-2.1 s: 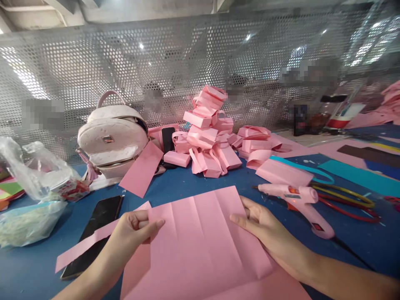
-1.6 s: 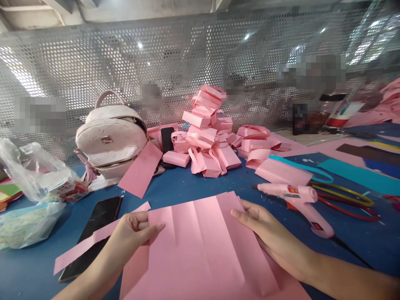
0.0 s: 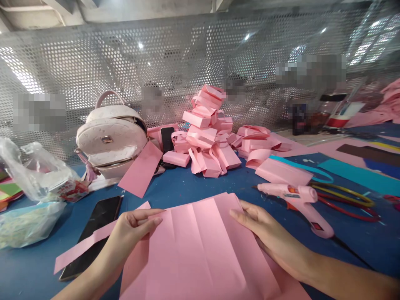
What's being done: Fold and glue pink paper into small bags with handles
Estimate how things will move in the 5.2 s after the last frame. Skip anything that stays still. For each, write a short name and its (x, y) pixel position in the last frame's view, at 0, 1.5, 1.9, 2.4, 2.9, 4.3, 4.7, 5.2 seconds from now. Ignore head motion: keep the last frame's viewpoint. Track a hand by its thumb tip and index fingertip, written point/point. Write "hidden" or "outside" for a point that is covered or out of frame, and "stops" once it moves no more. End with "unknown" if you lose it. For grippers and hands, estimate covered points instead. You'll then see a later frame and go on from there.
creased pink paper sheet: (204, 252) (204, 253) (205, 254) (206, 253) (207, 253) (207, 254) (207, 254) (192, 236)
left hand: (164, 216)/(166, 212) (165, 216)/(166, 212) (162, 212)/(166, 206) (163, 215)/(166, 209) (164, 216)/(166, 209) (164, 218)/(165, 211) (164, 219)/(165, 211) (157, 211)/(158, 201)
right hand: (229, 209)/(221, 204) (227, 217)/(220, 212) (226, 217)/(219, 209) (228, 214)/(220, 202) (229, 213)/(223, 202) (228, 211)/(221, 202) (229, 210)/(218, 197) (228, 268)/(205, 227)

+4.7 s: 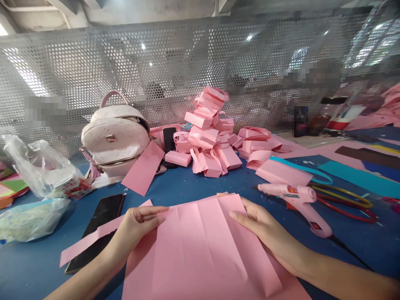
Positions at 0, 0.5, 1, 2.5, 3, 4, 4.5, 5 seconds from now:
creased pink paper sheet: (208, 250) (194, 232) (200, 228) (199, 234) (198, 232) (191, 217) stops
left hand: (167, 216)/(168, 209) (160, 208)/(161, 199) (160, 214)/(162, 203) (145, 227)/(145, 221) (146, 236)/(154, 244) (169, 241)/(170, 248) (170, 244)/(172, 245) (167, 239)/(172, 243)
right hand: (230, 208)/(220, 196) (229, 262)/(207, 223) (197, 278)/(171, 268) (211, 234)/(203, 215) (222, 245)/(203, 232) (210, 237)/(201, 240) (212, 240)/(202, 241) (209, 234)/(203, 237)

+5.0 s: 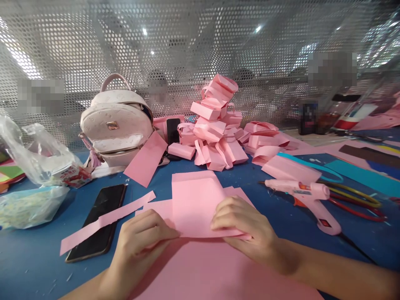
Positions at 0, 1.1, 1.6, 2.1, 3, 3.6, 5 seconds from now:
left hand: (175, 232)/(181, 236) (178, 230)/(180, 237) (172, 227)/(177, 235) (178, 232)/(175, 239) (179, 240)/(183, 247) (182, 247)/(184, 244) (183, 249)/(186, 250)
right hand: (222, 229)/(215, 232) (219, 222)/(218, 228) (220, 223)/(221, 225) (218, 227)/(222, 227) (221, 227)/(230, 229) (224, 225)/(226, 229) (221, 225)/(227, 232)

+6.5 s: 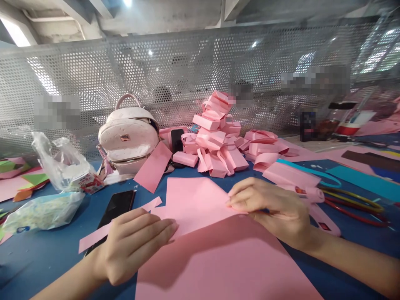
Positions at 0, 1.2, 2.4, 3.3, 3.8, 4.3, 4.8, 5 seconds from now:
creased pink paper sheet: (200, 207) (202, 226) (201, 222) (202, 233) (194, 232) (241, 267) (243, 274) (244, 259)
left hand: (165, 238)/(177, 229) (205, 275)/(211, 275) (210, 281)/(223, 282) (214, 292)/(233, 288) outside/(225, 292) (164, 227)/(176, 226) (183, 274)/(204, 266) (184, 267)/(203, 252)
right hand: (244, 212)/(234, 215) (223, 285)/(238, 293) (235, 293)/(223, 281) (240, 211)/(238, 195) (218, 206)/(213, 182) (227, 209)/(219, 195) (183, 214)/(186, 218) (185, 211)/(190, 217)

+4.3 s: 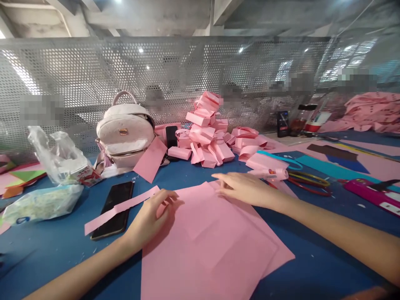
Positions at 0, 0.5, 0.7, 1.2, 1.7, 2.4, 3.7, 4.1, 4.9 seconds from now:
creased pink paper sheet: (228, 229) (229, 229) (230, 220) (229, 213) (227, 212) (229, 208) (225, 217) stops
left hand: (166, 203)/(176, 201) (183, 233)/(200, 227) (183, 231)/(199, 219) (190, 246)/(197, 215) (190, 250)/(196, 218) (188, 251)/(197, 217) (191, 243)/(193, 210) (190, 243)/(193, 212) (190, 246)/(194, 217)
right hand: (217, 188)/(210, 178) (181, 195)/(183, 198) (182, 192)/(187, 197) (187, 194)/(195, 193) (186, 198)/(197, 198) (202, 196)/(206, 194) (192, 201)/(207, 195) (192, 201)/(205, 198) (192, 203)/(195, 193)

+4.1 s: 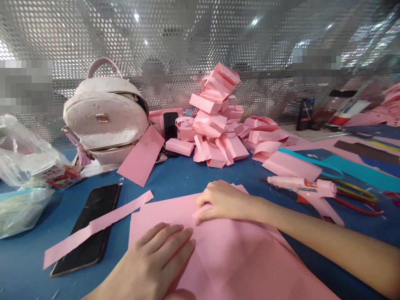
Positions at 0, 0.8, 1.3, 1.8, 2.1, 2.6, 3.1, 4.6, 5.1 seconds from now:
creased pink paper sheet: (247, 257) (246, 257) (241, 261) (231, 263) (228, 255) (229, 254) (231, 256) (233, 256) (236, 264)
left hand: (192, 297)/(197, 242) outside/(198, 248) (193, 299)/(198, 251) (182, 265)/(190, 236) (181, 258)/(189, 232) (183, 264)/(189, 232) (185, 269)/(193, 233) outside/(225, 295) outside/(227, 292)
right hand: (196, 222)/(214, 218) (195, 223)/(200, 209) (196, 229)/(205, 218) (183, 209)/(187, 204) (185, 210)/(187, 202) (188, 210)/(185, 202) stops

